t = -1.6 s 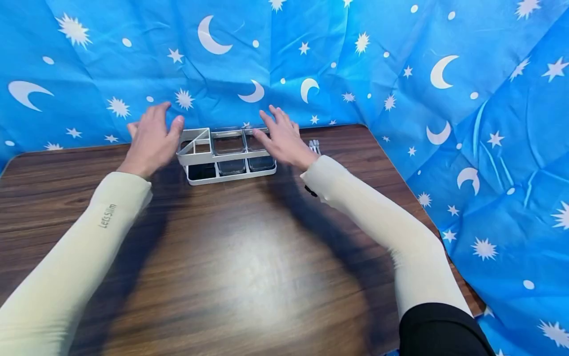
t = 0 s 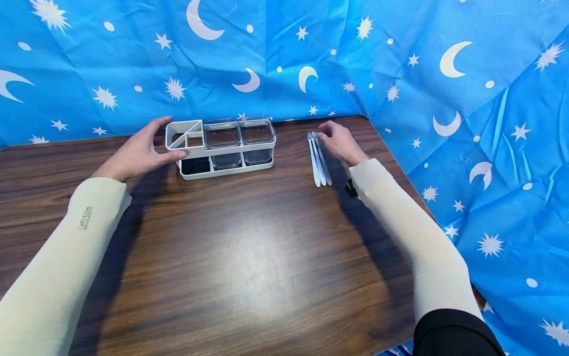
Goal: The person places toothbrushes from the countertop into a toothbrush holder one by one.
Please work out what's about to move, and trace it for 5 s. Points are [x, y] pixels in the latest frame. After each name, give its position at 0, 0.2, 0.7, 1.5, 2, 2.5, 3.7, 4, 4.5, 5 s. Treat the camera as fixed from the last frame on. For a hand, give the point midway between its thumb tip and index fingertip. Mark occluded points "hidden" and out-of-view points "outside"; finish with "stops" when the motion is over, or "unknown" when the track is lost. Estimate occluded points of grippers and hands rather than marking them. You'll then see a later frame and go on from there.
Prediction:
gray toothbrush: [324, 160] [324, 160] [324, 160] [324, 160] [324, 161] [325, 160] [326, 134] [307, 118] [284, 104] [259, 92]
right hand: [316, 130] [318, 133] [320, 144] [317, 148] [316, 148] [318, 148] [321, 127] [304, 114] [280, 103] [253, 90]

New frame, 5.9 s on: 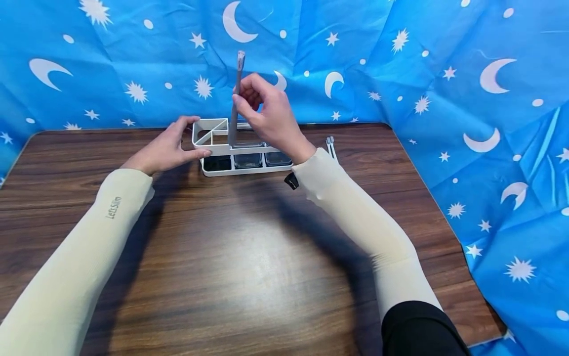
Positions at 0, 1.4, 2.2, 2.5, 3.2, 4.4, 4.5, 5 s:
gray toothbrush: [236, 99] [214, 137] [212, 142] stops
right hand: [230, 95] [210, 137] [218, 140] [239, 126] [255, 125] [303, 126] [307, 128] [325, 135]

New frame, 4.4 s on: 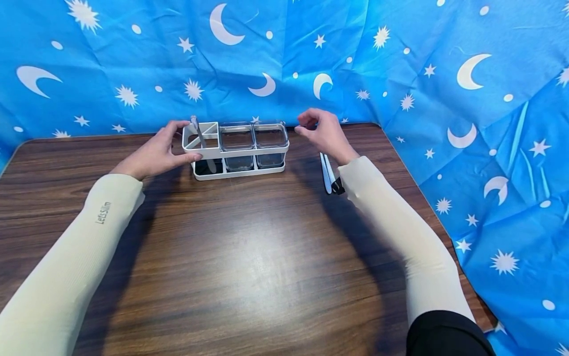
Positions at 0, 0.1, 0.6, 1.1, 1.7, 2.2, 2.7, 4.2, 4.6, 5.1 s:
white toothbrush: [329, 167] [329, 167] [329, 167] [329, 167] [330, 165] [332, 165] [335, 163] [315, 123] [297, 116] [272, 108]
right hand: [292, 124] [296, 126] [315, 134] [325, 144] [325, 156] [326, 157] [330, 157] [310, 119] [292, 116] [268, 110]

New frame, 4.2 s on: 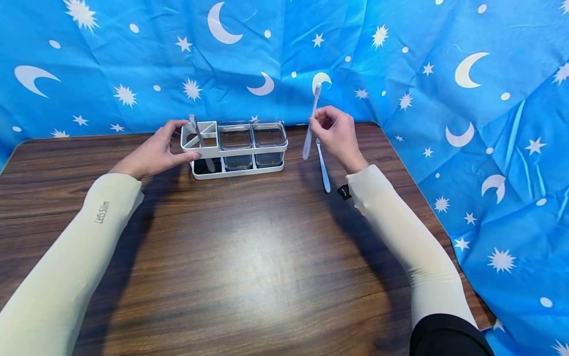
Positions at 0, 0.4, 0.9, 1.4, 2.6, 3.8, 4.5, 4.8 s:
white toothbrush: [312, 122] [296, 116] [272, 110] [240, 107] [210, 124] [207, 139] stops
right hand: [308, 118] [290, 115] [266, 109] [235, 107] [202, 122] [201, 140] stops

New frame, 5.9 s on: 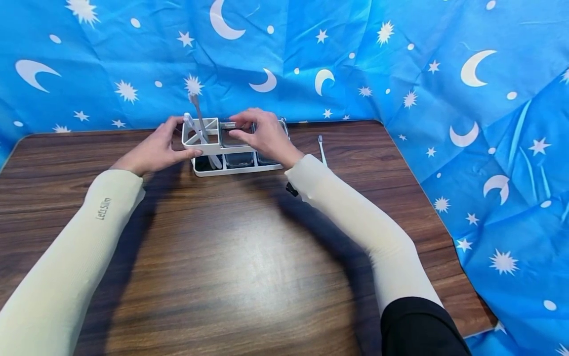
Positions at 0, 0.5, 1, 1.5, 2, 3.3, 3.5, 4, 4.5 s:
right hand: [224, 126] [238, 120] [264, 118] [288, 117] [300, 122] [315, 144] [319, 146] [322, 153] [321, 155]

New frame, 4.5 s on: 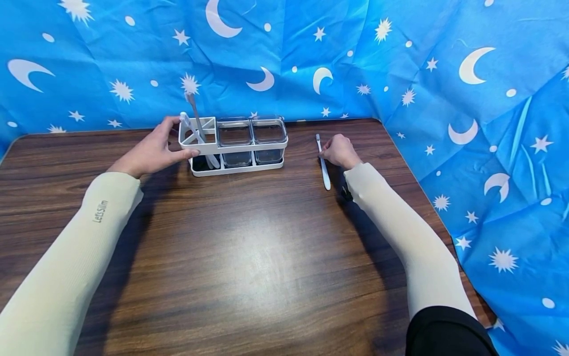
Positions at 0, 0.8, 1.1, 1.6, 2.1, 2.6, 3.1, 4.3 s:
white toothbrush: [323, 162] [329, 146] [324, 133] [317, 122] [304, 120] [280, 111] [249, 102] [200, 123]
right hand: [319, 154] [324, 141] [321, 128] [314, 118] [300, 113] [280, 105] [248, 99] [199, 120]

